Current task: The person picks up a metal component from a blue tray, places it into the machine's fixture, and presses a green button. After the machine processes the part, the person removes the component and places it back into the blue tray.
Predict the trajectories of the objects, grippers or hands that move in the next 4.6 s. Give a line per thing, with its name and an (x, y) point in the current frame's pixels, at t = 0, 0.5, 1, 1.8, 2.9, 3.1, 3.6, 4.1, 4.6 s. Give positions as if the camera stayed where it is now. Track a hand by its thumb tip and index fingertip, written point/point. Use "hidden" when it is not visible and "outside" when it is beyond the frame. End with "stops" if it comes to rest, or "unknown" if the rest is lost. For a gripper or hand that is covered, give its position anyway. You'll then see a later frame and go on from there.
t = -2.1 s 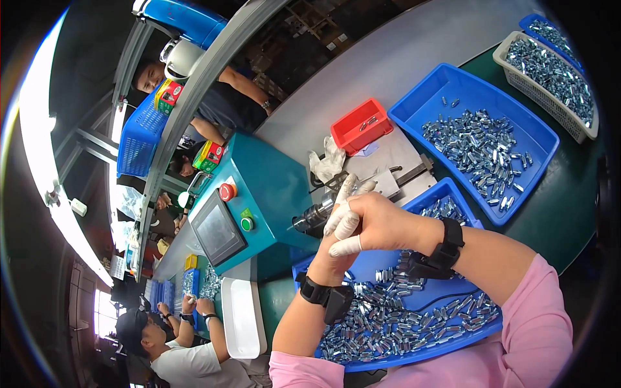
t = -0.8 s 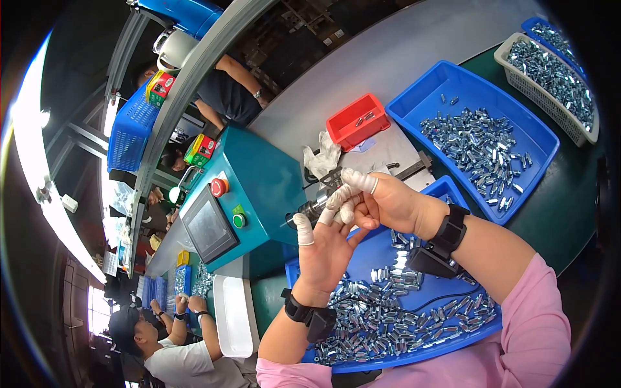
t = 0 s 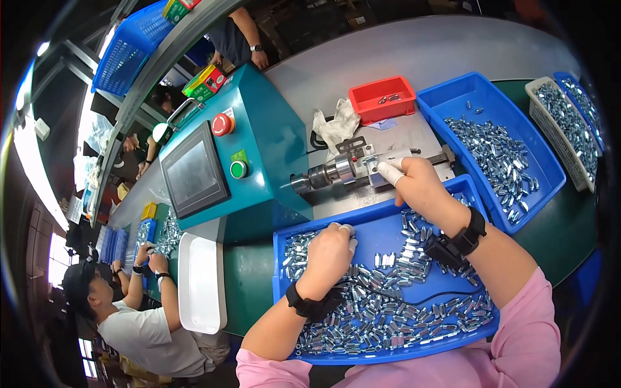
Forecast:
small shiny metal component: hidden (365, 228) (366, 227) (366, 226) (357, 215) (349, 209) (343, 205) (369, 155) hidden
left hand: (352, 242)/(349, 233) (370, 234)/(368, 224) unknown
right hand: (379, 170)/(378, 173) (377, 186)/(371, 175) (384, 172)/(379, 145) (377, 194)/(369, 179) (368, 159)/(386, 152) (395, 129)/(415, 128) (406, 125)/(418, 125) (387, 144)/(385, 140) (382, 153)/(382, 154)

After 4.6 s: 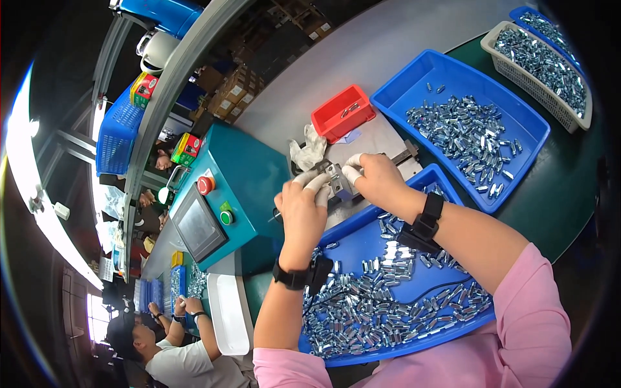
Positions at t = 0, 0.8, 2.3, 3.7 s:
sliding metal fixture block: (344, 184) (348, 182) (362, 174) (347, 181)
left hand: (329, 193)/(327, 186) (356, 251)/(355, 242) (354, 245)/(355, 236) (341, 265)/(337, 257)
right hand: (344, 171)/(348, 170) (348, 211)/(337, 194) (411, 116)/(426, 116) (337, 201)/(344, 201)

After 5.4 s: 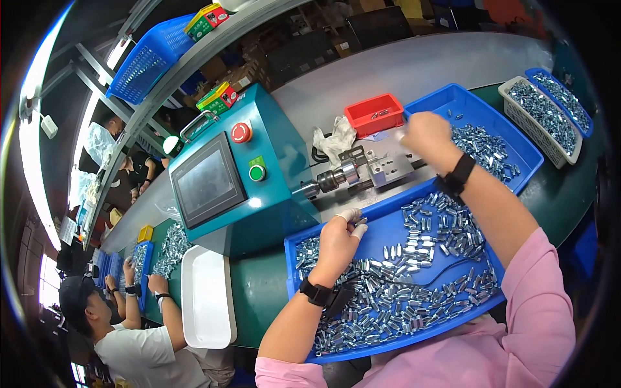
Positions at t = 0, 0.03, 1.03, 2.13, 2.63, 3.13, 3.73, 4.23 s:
sliding metal fixture block: (390, 169) (390, 169) (377, 172) (376, 173) (378, 168) (384, 173) (377, 164) (387, 169)
small shiny metal component: hidden hidden hidden (388, 246) (369, 224) (372, 225) (369, 223) (365, 164)
left hand: (363, 228)/(360, 214) (363, 227)/(359, 214) (359, 169)/(357, 162) (388, 252)/(390, 239) (370, 230)/(366, 219) (375, 232)/(371, 222) (370, 224)/(366, 214) (364, 172)/(360, 165)
right hand: (407, 141)/(415, 138) (419, 134)/(429, 132) (383, 149)/(383, 144) (373, 195)/(367, 186) (376, 173)/(372, 174) (384, 152)/(391, 150) (373, 154)/(377, 141) (386, 141)/(387, 134)

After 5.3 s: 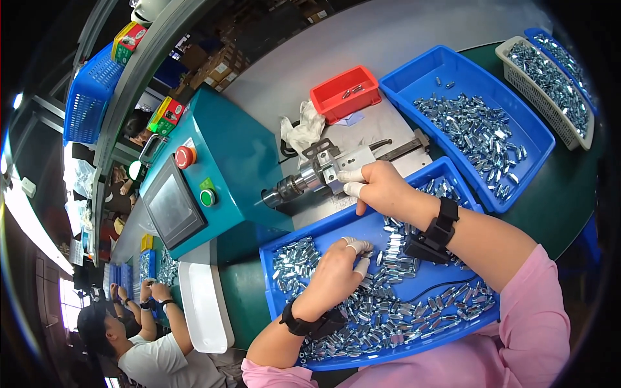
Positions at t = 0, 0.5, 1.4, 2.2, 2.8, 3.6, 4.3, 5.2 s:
sliding metal fixture block: (349, 164) (348, 164) (364, 161) (353, 165) (357, 165) (348, 167) (346, 167) (359, 174)
small shiny metal component: hidden (362, 241) (342, 228) (329, 170) hidden hidden hidden hidden
small shiny metal component: hidden hidden hidden hidden hidden hidden (343, 243) (344, 228)
left hand: (365, 261)/(368, 246) (361, 248)/(364, 236) (347, 233)/(346, 220) (328, 179)/(326, 165) (391, 231)/(391, 212) (363, 260)/(359, 230) (349, 248)/(344, 238) (346, 235)/(344, 225)
right hand: (348, 190)/(338, 182) (343, 190)/(334, 178) (404, 101)/(416, 98) (349, 143)/(347, 141) (348, 147)/(355, 153) (346, 190)/(338, 183) (345, 188)/(336, 180) (349, 153)/(357, 146)

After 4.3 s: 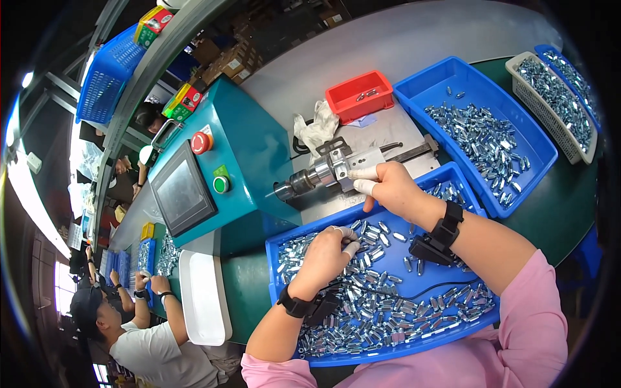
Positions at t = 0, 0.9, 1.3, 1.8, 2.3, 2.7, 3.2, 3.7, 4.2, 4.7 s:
sliding metal fixture block: (361, 164) (374, 170) (374, 170) (374, 170) (374, 170) (374, 170) (377, 160) (366, 161) (364, 164) (362, 163)
small shiny metal component: (349, 241) (352, 225) (352, 222) (355, 226) (351, 215) (351, 199) (345, 158) hidden hidden hidden
left hand: (355, 245)/(351, 235) (353, 232)/(352, 223) (356, 228)/(353, 218) (358, 233)/(356, 223) (352, 221)/(352, 213) (347, 208)/(347, 197) (341, 164)/(339, 158) (357, 227)/(353, 217) (356, 235)/(352, 229) (353, 231)/(349, 220)
right hand: (356, 186)/(348, 178) (362, 154)/(370, 147) (400, 113)/(405, 109) (403, 111)/(404, 113) (451, 98)/(452, 96) (362, 137)/(362, 127) (367, 141)/(366, 134) (356, 173)/(363, 177) (364, 191)/(351, 176) (361, 190)/(346, 174)

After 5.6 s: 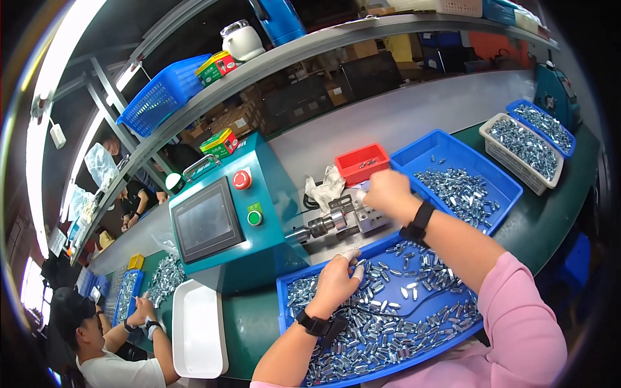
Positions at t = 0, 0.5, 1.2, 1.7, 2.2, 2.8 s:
sliding metal fixture block: (371, 217) (371, 217) (359, 222) stops
small shiny metal component: hidden hidden hidden hidden (358, 276) (356, 262)
left hand: (361, 270)/(359, 254) (357, 269)/(356, 256) (344, 217)/(342, 211) (363, 277)/(366, 267) (359, 279)/(358, 272) (358, 267)/(356, 258)
right hand: (365, 194)/(378, 190) (372, 184)/(383, 190) (367, 201)/(367, 200) (355, 231)/(356, 234) (360, 239)/(352, 227) (361, 217)/(360, 217)

